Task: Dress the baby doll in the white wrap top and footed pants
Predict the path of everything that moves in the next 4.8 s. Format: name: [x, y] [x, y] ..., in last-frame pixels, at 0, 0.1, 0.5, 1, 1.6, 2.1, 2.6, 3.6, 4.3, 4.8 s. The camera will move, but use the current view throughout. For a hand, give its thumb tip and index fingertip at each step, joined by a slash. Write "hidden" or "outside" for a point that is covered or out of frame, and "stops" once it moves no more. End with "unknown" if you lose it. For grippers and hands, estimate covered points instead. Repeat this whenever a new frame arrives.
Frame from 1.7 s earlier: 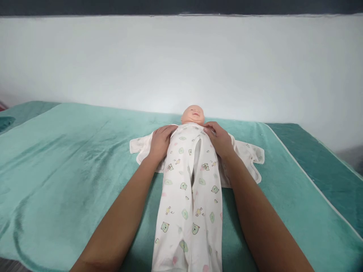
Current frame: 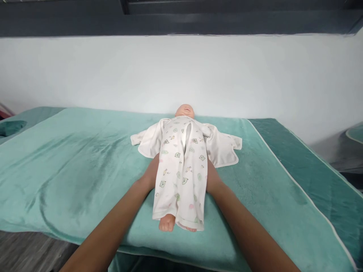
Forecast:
white printed baby pants: [181, 174] [185, 175] [185, 178] [184, 178] [183, 178] [183, 175] [184, 168] [184, 165] [183, 166] [183, 168]
left hand: [174, 161]/[177, 161] [174, 161]/[178, 161] [170, 163]/[170, 165] [168, 169]/[166, 173] [159, 162]/[163, 164] [171, 155]/[167, 142] [171, 149]/[169, 139] [167, 213]/[175, 206] [165, 214]/[168, 203] [160, 215]/[164, 219]
right hand: [191, 164]/[186, 162] [191, 164]/[186, 162] [192, 169]/[187, 161] [197, 175]/[198, 177] [210, 163]/[205, 165] [199, 148]/[200, 139] [199, 151]/[202, 139] [182, 211]/[176, 203] [185, 211]/[177, 210] [194, 214]/[187, 214]

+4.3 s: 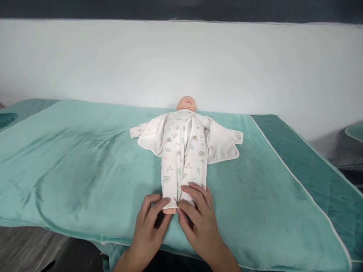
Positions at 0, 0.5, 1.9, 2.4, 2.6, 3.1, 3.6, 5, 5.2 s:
left hand: [165, 210]/[169, 199] [161, 210]/[165, 214] [157, 164]/[163, 160] [157, 160]/[163, 162] [157, 164]/[162, 166] [160, 168]/[166, 173] [161, 169]/[171, 171] [157, 164]/[167, 163] [156, 161]/[167, 160]
right hand: [186, 207]/[178, 206] [195, 210]/[188, 209] [209, 165]/[203, 164] [211, 167]/[205, 169] [211, 168]/[206, 170] [230, 151]/[237, 148] unknown

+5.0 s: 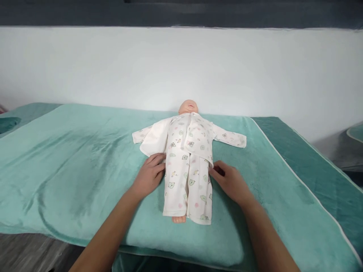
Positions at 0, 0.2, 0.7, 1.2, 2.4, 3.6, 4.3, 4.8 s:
left hand: [161, 168]/[171, 167] [160, 165]/[170, 164] [152, 158]/[159, 155] [149, 155]/[155, 152] [194, 152]/[196, 153] [140, 139]/[143, 127] [137, 137]/[143, 129] [145, 136]/[144, 129]
right hand: [209, 168]/[212, 173] [219, 145]/[217, 146] [186, 111]/[188, 116] [193, 113]/[192, 115] [194, 123]/[190, 119] [190, 116]/[181, 115] [234, 134]/[244, 131] [241, 130]/[243, 126]

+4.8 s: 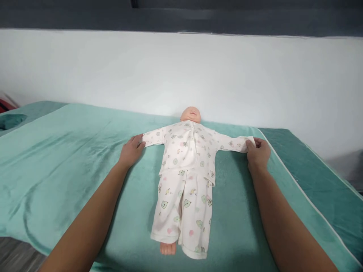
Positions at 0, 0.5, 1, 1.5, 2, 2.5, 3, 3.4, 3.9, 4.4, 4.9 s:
left hand: [143, 142]/[143, 134] [141, 140]/[141, 134] [140, 138]/[140, 133] [140, 139]/[141, 135] [140, 139]/[141, 136] [140, 139]/[142, 136] [139, 138]/[140, 136] [164, 124]/[167, 122] [187, 120]/[188, 123] [186, 120]/[186, 121] [187, 119]/[187, 121]
right hand: [246, 141]/[249, 138] [250, 144]/[249, 143] [179, 239]/[185, 221] [164, 251]/[169, 247] [169, 246]/[168, 245] [160, 265]/[169, 254] [180, 215]/[188, 221] [201, 128]/[200, 128] [190, 124]/[195, 126] [190, 124]/[193, 128] [193, 124]/[195, 128]

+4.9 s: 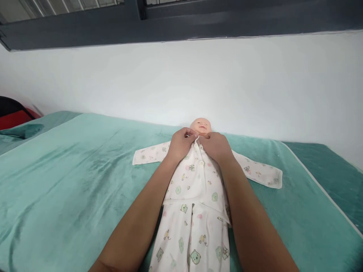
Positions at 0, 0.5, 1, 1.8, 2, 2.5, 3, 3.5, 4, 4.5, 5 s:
left hand: [196, 134]/[196, 136] [200, 134]/[200, 136] [201, 134]/[201, 135] [195, 141]/[199, 138] [193, 141]/[198, 139] [196, 146]/[198, 148] [199, 151]/[199, 151] [199, 150]/[199, 154] [201, 153]/[199, 155] [199, 158]/[198, 162] [199, 166]/[196, 170]
right hand: [203, 139]/[205, 145] [203, 135]/[203, 138] [199, 140]/[200, 138] [198, 147]/[199, 139] [196, 154]/[198, 141] [203, 155]/[203, 154] [205, 152]/[203, 149] [202, 155]/[201, 150] [201, 159]/[200, 152] [207, 166]/[208, 169] [206, 162]/[213, 173]

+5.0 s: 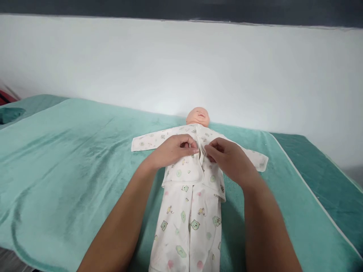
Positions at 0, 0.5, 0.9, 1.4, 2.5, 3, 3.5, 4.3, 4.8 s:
right hand: [206, 147]/[211, 157] [207, 155]/[214, 160] [211, 155]/[211, 156] [214, 152]/[213, 153] [203, 153]/[206, 158] [201, 156]/[204, 154] [198, 158]/[204, 155] [198, 155]/[204, 155] [205, 144]/[204, 150]

